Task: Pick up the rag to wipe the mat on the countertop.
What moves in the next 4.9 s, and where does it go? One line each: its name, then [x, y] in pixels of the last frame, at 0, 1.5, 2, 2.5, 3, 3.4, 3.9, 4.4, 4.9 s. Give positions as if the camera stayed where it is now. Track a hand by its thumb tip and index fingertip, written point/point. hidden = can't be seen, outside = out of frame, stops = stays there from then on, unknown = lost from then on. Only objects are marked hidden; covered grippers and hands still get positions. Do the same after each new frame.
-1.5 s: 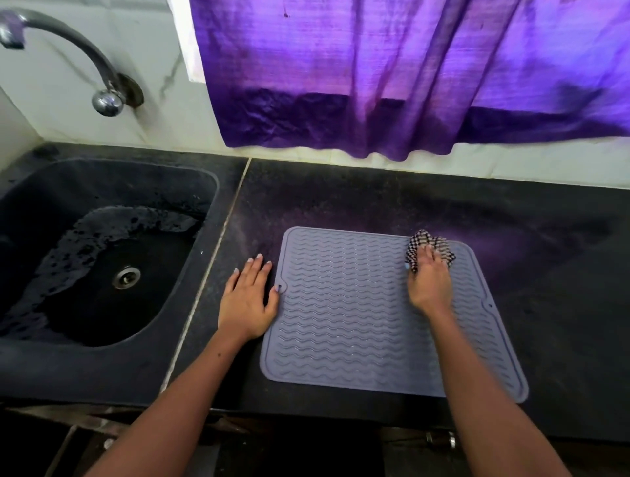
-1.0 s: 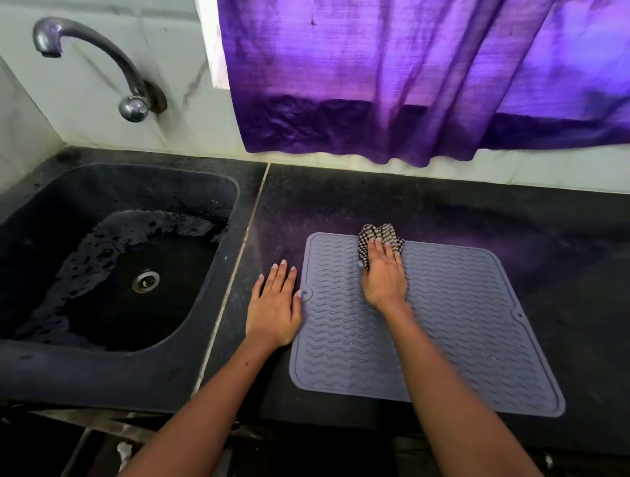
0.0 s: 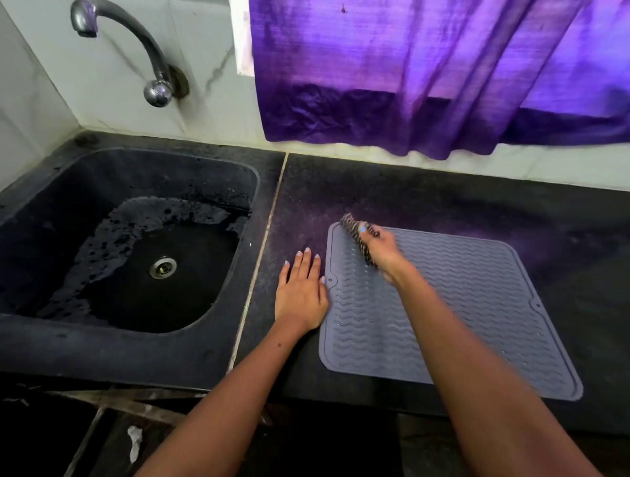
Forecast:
black and white checkered rag: [359, 237] [455, 244] [432, 278] [455, 291] [487, 287] [506, 280] [514, 295] [522, 327] [561, 320]
left hand: [322, 274]/[315, 252] [333, 272]/[317, 249] [333, 273]/[317, 249] [333, 273]/[317, 249] [334, 272]/[317, 249] [333, 273]/[316, 250] [333, 273]/[316, 250] [333, 274]/[316, 250] [334, 280]/[317, 256]
right hand: [358, 227]/[357, 221] [442, 254]/[447, 233] [434, 275]/[426, 266] [434, 312]/[443, 278] [469, 296]/[480, 266] [516, 268]/[502, 267] [484, 307]/[496, 280] [492, 338]/[512, 309] [561, 318]/[570, 305]

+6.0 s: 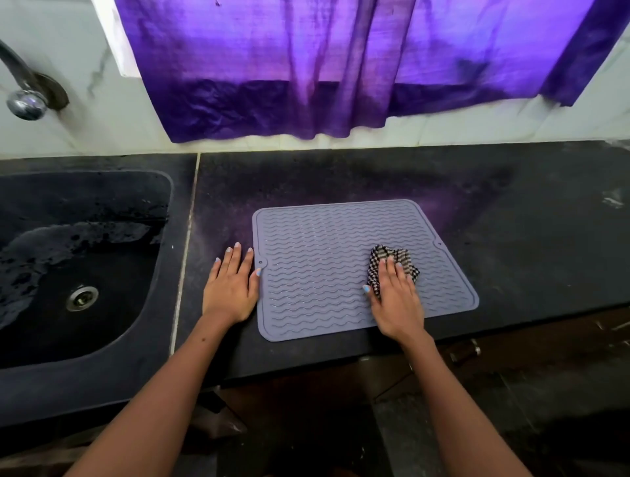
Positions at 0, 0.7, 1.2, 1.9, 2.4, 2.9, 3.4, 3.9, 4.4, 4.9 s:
black and white checkered rag: [391, 268] [350, 265] [314, 278] [283, 293] [283, 280] [310, 246] [285, 241] [276, 225] [306, 204] [331, 198]
left hand: [257, 270]/[246, 248] [255, 272]/[246, 250] [255, 272]/[246, 251] [252, 270]/[246, 251] [249, 269]/[246, 249] [252, 261]/[246, 243] [253, 253]/[238, 232] [253, 252]/[236, 230] [258, 253]/[237, 232] [260, 253]/[237, 233]
right hand: [366, 284]/[385, 258] [326, 282]/[341, 254] [292, 300]/[308, 265] [262, 333]/[271, 307] [268, 302]/[271, 273] [309, 232]/[307, 229] [281, 241]/[283, 237] [262, 247]/[269, 217] [292, 221]/[296, 197] [334, 186]/[332, 189]

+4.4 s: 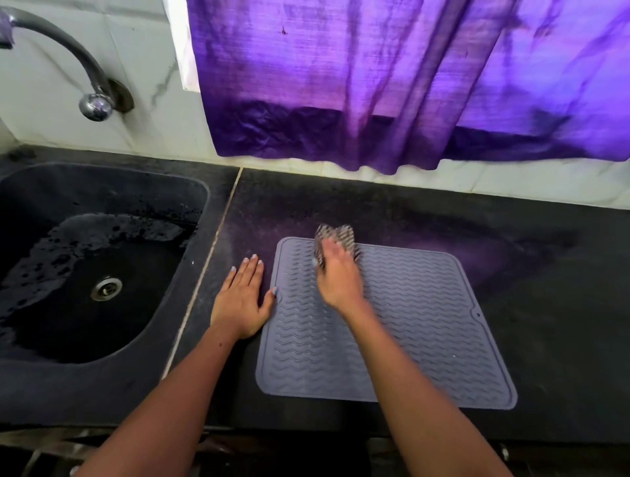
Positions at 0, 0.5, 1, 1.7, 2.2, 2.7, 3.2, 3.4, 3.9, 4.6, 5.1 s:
black and white checkered rag: [335, 244] [362, 242] [365, 256] [395, 254] [414, 257] [460, 241] [436, 278] [436, 278] [442, 280] [449, 276] [456, 298]
right hand: [315, 260]/[325, 234] [367, 230]/[366, 231] [350, 262]/[355, 247] [381, 266]/[387, 248] [390, 271]/[412, 252] [447, 256]/[454, 235] [434, 262]/[444, 275] [431, 266]/[445, 271] [450, 266]/[454, 273] [416, 282]/[449, 264] [426, 308]/[444, 290]

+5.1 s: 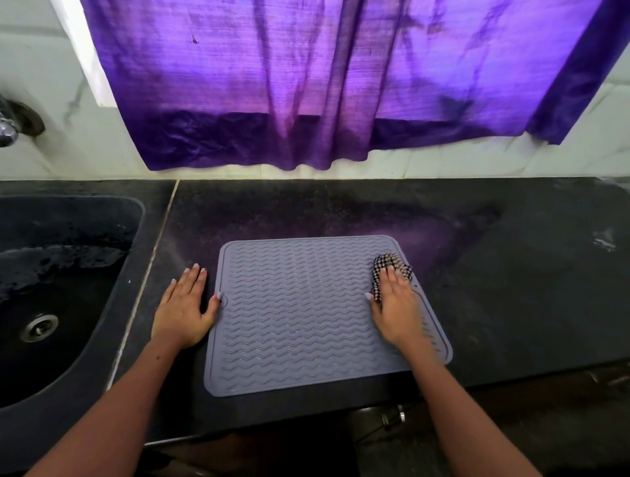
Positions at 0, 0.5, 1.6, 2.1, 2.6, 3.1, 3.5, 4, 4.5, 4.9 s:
black and white checkered rag: [391, 273] [421, 255] [404, 302] [425, 325] [359, 315] [351, 302] [304, 315] [284, 319] [295, 300] [247, 323]
left hand: [219, 294]/[201, 270] [216, 293]/[200, 270] [220, 306]/[209, 277] [220, 305]/[209, 278] [219, 308]/[209, 278] [217, 309]/[209, 281] [215, 310]/[209, 282] [209, 316]/[205, 291] stops
right hand: [364, 286]/[383, 269] [408, 260]/[418, 253] [388, 305]/[398, 297] [396, 329]/[418, 312] [334, 326]/[358, 302] [335, 285]/[342, 285] [277, 341]/[297, 303] [256, 336]/[277, 301] [284, 288]/[289, 284] [223, 356]/[235, 311]

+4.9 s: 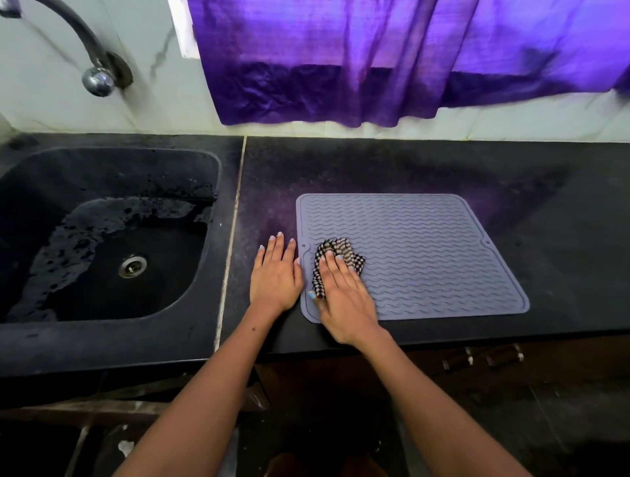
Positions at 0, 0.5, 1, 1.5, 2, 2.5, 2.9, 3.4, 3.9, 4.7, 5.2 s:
black and white checkered rag: [337, 263] [319, 266] [349, 230] [325, 241] [330, 229] [325, 210] [361, 179] [351, 199] [380, 204] [413, 206] [440, 214]
left hand: [297, 257]/[290, 237] [295, 256]/[290, 234] [294, 258]/[289, 234] [294, 258]/[289, 235] [299, 239]/[290, 216] [301, 235]/[292, 213] [303, 236]/[291, 214] [304, 238]/[291, 217] stops
right hand: [316, 290]/[325, 252] [301, 289]/[311, 262] [346, 219]/[348, 217] [328, 239]/[327, 242] [309, 250]/[320, 222] [311, 232]/[316, 205] [355, 170]/[359, 168] [339, 204]/[342, 196] [365, 224]/[372, 197] [393, 221]/[404, 199] [421, 226]/[430, 204]

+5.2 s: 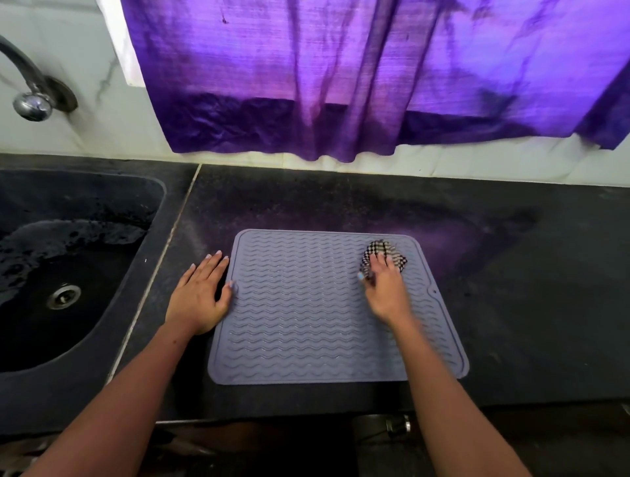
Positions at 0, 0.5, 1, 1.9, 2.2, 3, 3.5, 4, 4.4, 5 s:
black and white checkered rag: [383, 260] [430, 245] [416, 272] [474, 301] [449, 327] [394, 317] [322, 297] [285, 290] [273, 290] [257, 308]
left hand: [231, 283]/[223, 257] [231, 284]/[222, 258] [231, 284]/[223, 259] [231, 285]/[222, 262] [230, 285]/[223, 263] [230, 297]/[222, 267] [226, 298]/[222, 269] [221, 296]/[222, 269] stops
right hand: [362, 272]/[375, 247] [425, 240]/[429, 234] [407, 272]/[409, 265] [466, 296]/[472, 288] [416, 340]/[440, 316] [363, 331]/[379, 306] [300, 325]/[314, 288] [266, 308]/[275, 275] [265, 289]/[272, 283] [248, 325]/[247, 304]

